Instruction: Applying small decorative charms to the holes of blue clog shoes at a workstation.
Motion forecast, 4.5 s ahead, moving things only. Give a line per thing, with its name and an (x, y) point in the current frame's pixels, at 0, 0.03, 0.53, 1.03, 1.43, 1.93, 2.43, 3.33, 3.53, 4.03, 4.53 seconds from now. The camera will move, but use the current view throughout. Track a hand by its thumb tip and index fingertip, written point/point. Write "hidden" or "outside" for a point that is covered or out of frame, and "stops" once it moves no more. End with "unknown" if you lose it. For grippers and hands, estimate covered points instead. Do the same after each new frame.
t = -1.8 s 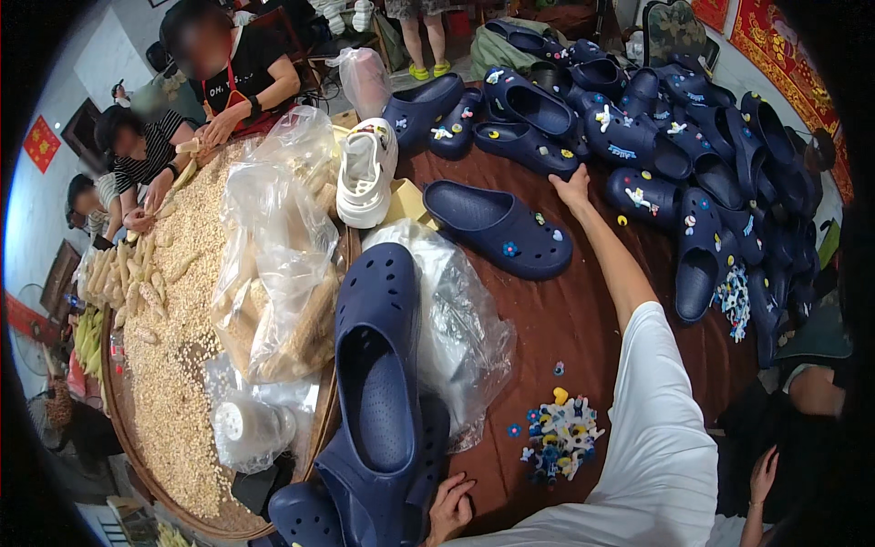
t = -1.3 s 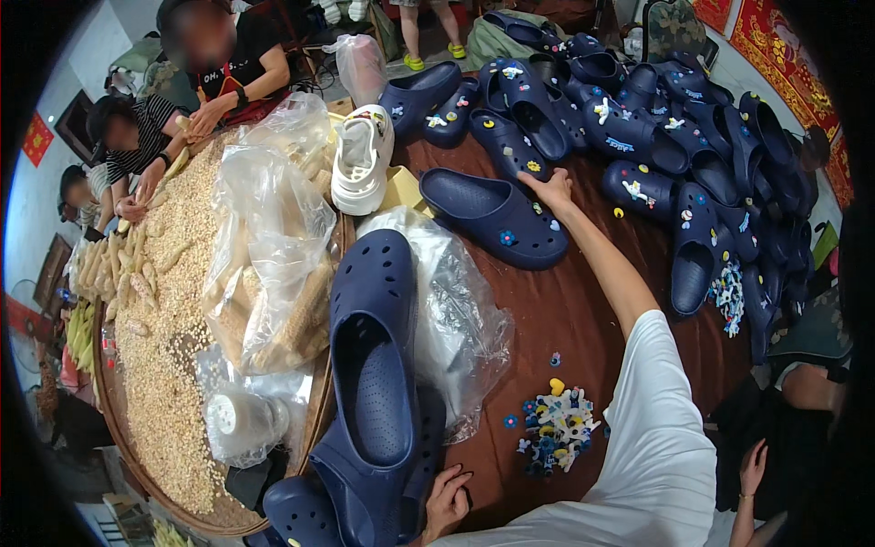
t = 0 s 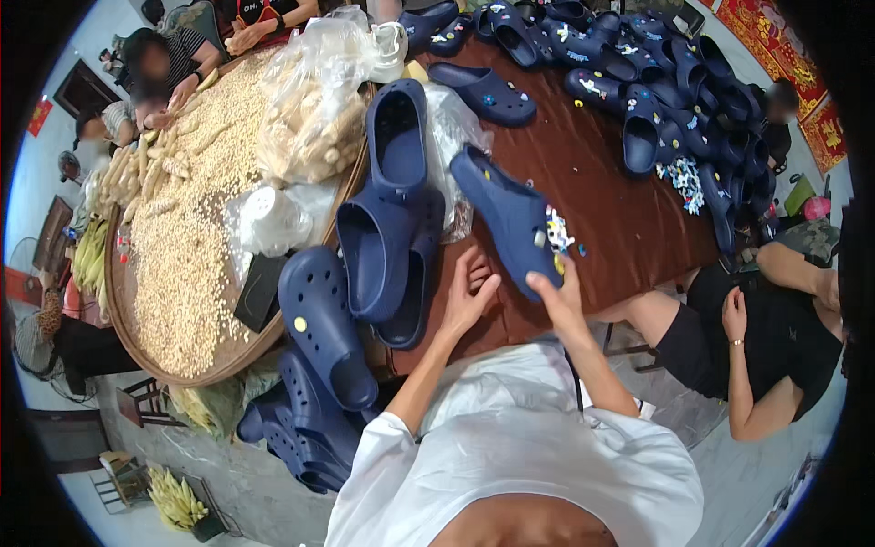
navy blue clog: (511, 223) (506, 239) (534, 273) (475, 278) (461, 313) (468, 292) (472, 292) (473, 294) (479, 296) stops
yellow sunflower charm: (559, 264) (554, 280) (520, 306) (483, 332) (460, 364) (449, 268) (471, 240) stops
gray square charm: (540, 238) (537, 253) (514, 271) (490, 288) (464, 322) (486, 262) (490, 264) (490, 264) (490, 264) (498, 258) hidden
small white figure charm: hidden hidden hidden hidden hidden (479, 313) (453, 279) (453, 279) (453, 279) (462, 280) (463, 280)
left hand: (489, 276)/(474, 249) (496, 278)/(477, 249) (536, 275)/(512, 250) (462, 276)/(463, 269) (426, 301)/(466, 301) (406, 297)/(450, 297) (473, 324)/(443, 294) (453, 315)/(444, 285) (463, 316)/(453, 288) (471, 274)/(443, 271) (459, 271)/(447, 270)
right hand: (530, 263)/(552, 242) (528, 282)/(547, 262) (538, 307)/(511, 307) (521, 287)/(514, 278) (515, 288)/(499, 274) (494, 311)/(484, 294) (471, 308)/(463, 307) (494, 222)/(494, 213) (492, 239)/(505, 237) (489, 256)/(507, 263) (491, 254)/(501, 257)

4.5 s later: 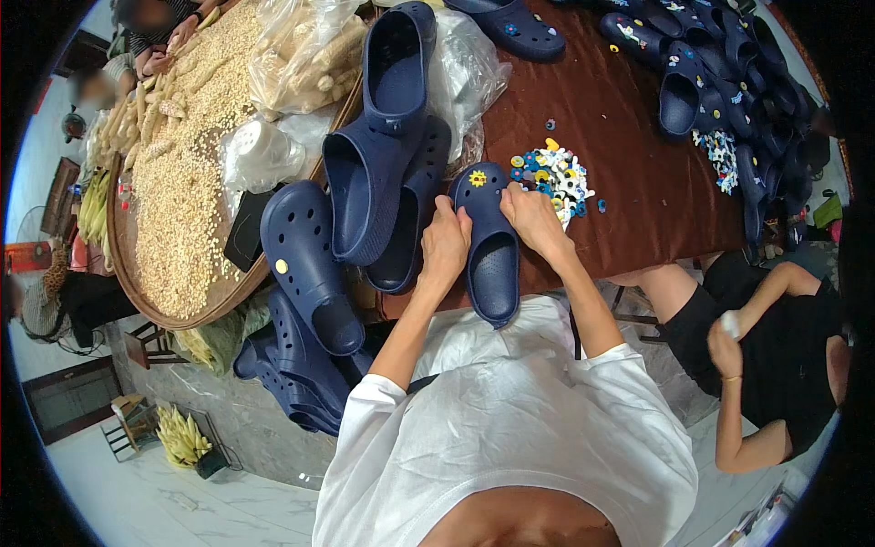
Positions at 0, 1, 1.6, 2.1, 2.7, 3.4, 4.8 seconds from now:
yellow sunflower charm: (477, 178) (477, 178) (477, 178) (477, 178) (477, 178) (490, 181) (491, 197)
small white figure charm: (464, 221) (466, 219) (470, 211) (475, 202) hidden hidden hidden
left hand: (463, 210)/(450, 207) (474, 220)/(449, 228) (460, 215)/(458, 225) (474, 204)/(473, 223) (482, 252)/(476, 220) (463, 257)/(474, 224) (480, 231)/(495, 219)
right hand: (500, 194)/(511, 199) (534, 187)/(536, 189) (518, 202)/(513, 198) (486, 225)/(485, 202) (522, 169)/(535, 156) (487, 184)/(492, 170) (480, 198)/(496, 187)

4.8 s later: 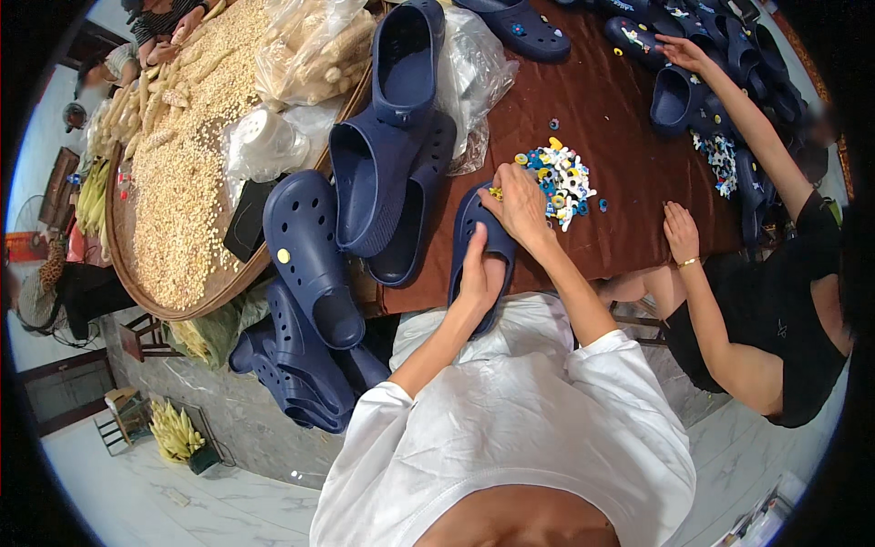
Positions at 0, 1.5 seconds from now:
left hand: (483, 226)/(497, 215) (490, 254)/(495, 225)
right hand: (483, 194)/(499, 183) (500, 194)/(505, 191)

